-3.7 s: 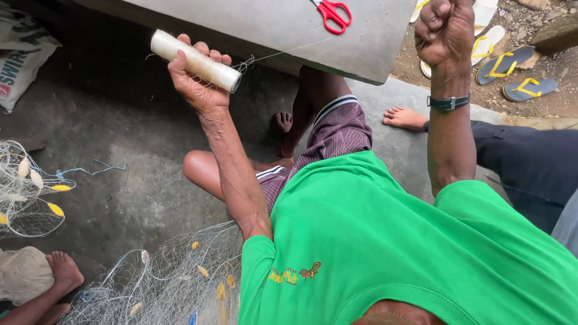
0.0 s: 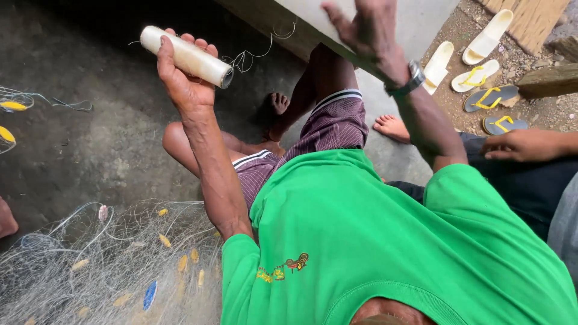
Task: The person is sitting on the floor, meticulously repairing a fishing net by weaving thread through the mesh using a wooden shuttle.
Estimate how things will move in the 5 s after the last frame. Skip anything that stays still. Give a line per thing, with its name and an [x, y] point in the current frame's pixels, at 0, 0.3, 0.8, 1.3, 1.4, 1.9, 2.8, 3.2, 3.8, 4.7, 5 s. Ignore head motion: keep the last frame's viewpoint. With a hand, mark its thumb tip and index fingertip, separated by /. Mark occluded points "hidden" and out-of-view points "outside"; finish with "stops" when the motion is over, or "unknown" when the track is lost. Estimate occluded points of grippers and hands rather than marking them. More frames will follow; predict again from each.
white spool of fishing line: [187, 57] [192, 65] [161, 68] [224, 31] outside outside [464, 5] [464, 5] [464, 5] [464, 5] hidden
strand of thin fishing line: [262, 50] [244, 75] [257, 72] [289, 81] [302, 85] [305, 59] [345, 53] [336, 51] [274, 93] [273, 98] [287, 79]
left hand: [162, 37]/[168, 32] [168, 47]/[175, 39] [138, 60]/[133, 53] [209, 22]/[190, 7] outside outside [352, 55]/[343, 64] [310, 46]/[296, 66] [235, 86]/[225, 99] [223, 127]/[221, 136] [259, 56]/[242, 30]

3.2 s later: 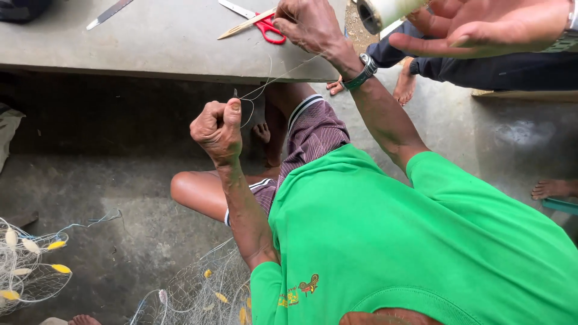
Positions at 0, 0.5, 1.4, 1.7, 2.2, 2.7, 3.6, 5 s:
wooden netting shuttle: [247, 24] [246, 21] outside [286, 6] [219, 51] [209, 79] [208, 72] [222, 98]
strand of thin fishing line: [257, 90] [230, 146] [239, 144] [238, 127] [234, 84] [231, 124] [226, 134] [231, 116]
left hand: [233, 99]/[233, 119] [193, 159]/[192, 172] [207, 190]/[211, 197] [197, 129]/[176, 113] [239, 103]/[249, 101] [236, 146]/[245, 145] [235, 174]/[241, 161] [217, 121]/[223, 118]
right hand: [276, 22]/[279, 21] [250, 22]/[246, 11] outside outside [222, 27]/[215, 29] [216, 50]/[212, 49] [217, 80]/[202, 64] [230, 92]/[216, 69]

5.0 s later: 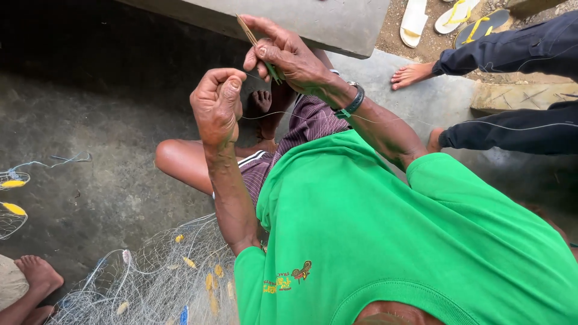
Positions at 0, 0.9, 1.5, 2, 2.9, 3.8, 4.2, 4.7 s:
wooden netting shuttle: [259, 49] [257, 71] [256, 41] [273, 38] [258, 69] [288, 38] [270, 61] [265, 72]
strand of thin fishing line: [250, 75] [248, 68] [260, 81] [267, 89] [254, 70] [281, 87] [279, 89] [261, 75]
left hand: [236, 78]/[241, 76] [234, 56]/[232, 71] [261, 100]/[262, 108] [257, 99]/[257, 103] [245, 61]/[243, 73] [278, 100]/[279, 105] [260, 84]/[260, 90] [254, 61]/[249, 71]
right hand: [256, 47]/[242, 18] [247, 67]/[259, 69] [251, 26]/[256, 42] [265, 5]/[269, 21] [253, 67]/[268, 72] [291, 1]/[290, 18] [263, 55]/[262, 49] [261, 69]/[271, 73]

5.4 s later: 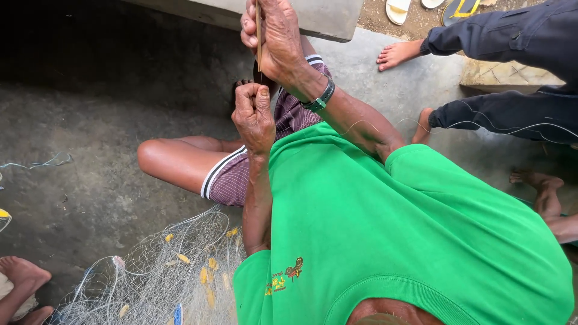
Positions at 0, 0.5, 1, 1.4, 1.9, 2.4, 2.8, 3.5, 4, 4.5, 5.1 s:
wooden netting shuttle: [259, 34] [269, 35] [248, 59] [249, 65] [245, 38] [273, 14] [260, 45] [260, 57] [269, 31] [271, 33] [293, 54]
strand of thin fishing line: [261, 79] [268, 79] [243, 63] [235, 60] [248, 65] [263, 67] [256, 60] [249, 50] [269, 74] [278, 71] [283, 75]
left hand: [262, 88]/[262, 93] [259, 90]/[255, 95] [238, 45]/[227, 58] [225, 49]/[220, 63] [234, 64]/[234, 73] [258, 79]/[256, 85] [252, 51]/[239, 61] [238, 40]/[235, 53] [270, 84]/[270, 92] [267, 67]/[258, 80] [283, 24]/[267, 36]
right hand: outside/[257, 7] outside/[252, 2] [252, 58]/[234, 49] [234, 58]/[244, 62] [234, 26]/[251, 42] outside [255, 40]/[248, 30] [248, 45]/[269, 56] outside/[269, 5] [264, 15]/[261, 14] [289, 52]/[271, 36]

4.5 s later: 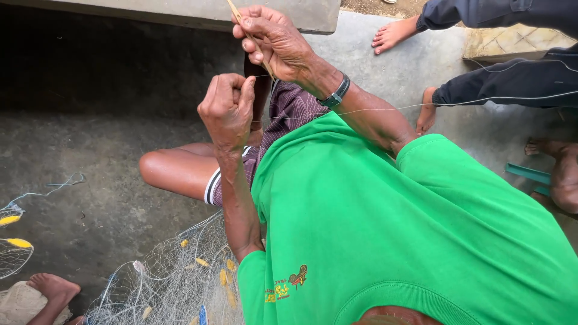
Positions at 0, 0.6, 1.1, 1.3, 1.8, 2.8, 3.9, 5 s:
wooden netting shuttle: [251, 39] [274, 58] [266, 52] [262, 48] [285, 10] [302, 14] [317, 12] [331, 2]
strand of thin fishing line: [262, 77] [266, 82] [264, 83] [264, 84] [282, 56] [298, 31] [306, 28] [320, 59]
left hand: [250, 75]/[242, 89] [258, 31]/[243, 45] [245, 36]/[239, 51] [244, 36]/[239, 55] [284, 63]/[283, 72] [295, 32]/[294, 33] [299, 24]/[290, 39] [324, 80]/[318, 86]
right hand: [241, 21]/[238, 20] [270, 57]/[250, 43] [255, 42]/[263, 50] [254, 39]/[272, 48] outside [299, 8]/outside outside/[314, 8] outside

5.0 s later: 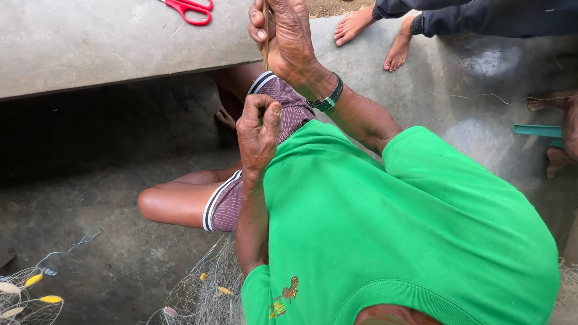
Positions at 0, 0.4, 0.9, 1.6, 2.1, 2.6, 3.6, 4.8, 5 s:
wooden netting shuttle: [266, 32] [263, 35] [217, 91] [214, 107] [170, 101] [155, 100] [151, 147] [170, 124] [162, 148]
strand of thin fishing line: [269, 86] [254, 82] [214, 107] [216, 129] [170, 131] [179, 156] [131, 152] [168, 160] [151, 174]
left hand: [276, 105]/[274, 111] [237, 90]/[236, 95] [192, 85]/[190, 94] [183, 111]/[181, 123] [174, 151]/[182, 153] [185, 191]/[189, 191] [122, 153]/[128, 161] [147, 177]/[149, 188] [127, 189]/[129, 199]
right hand: outside/[267, 1] [248, 4]/[254, 12] [213, 88]/[196, 80] [196, 104]/[214, 105] [144, 90]/[160, 96] [160, 104]/[148, 76] [132, 151]/[158, 139] [152, 127]/[153, 127] [162, 148]/[157, 150]

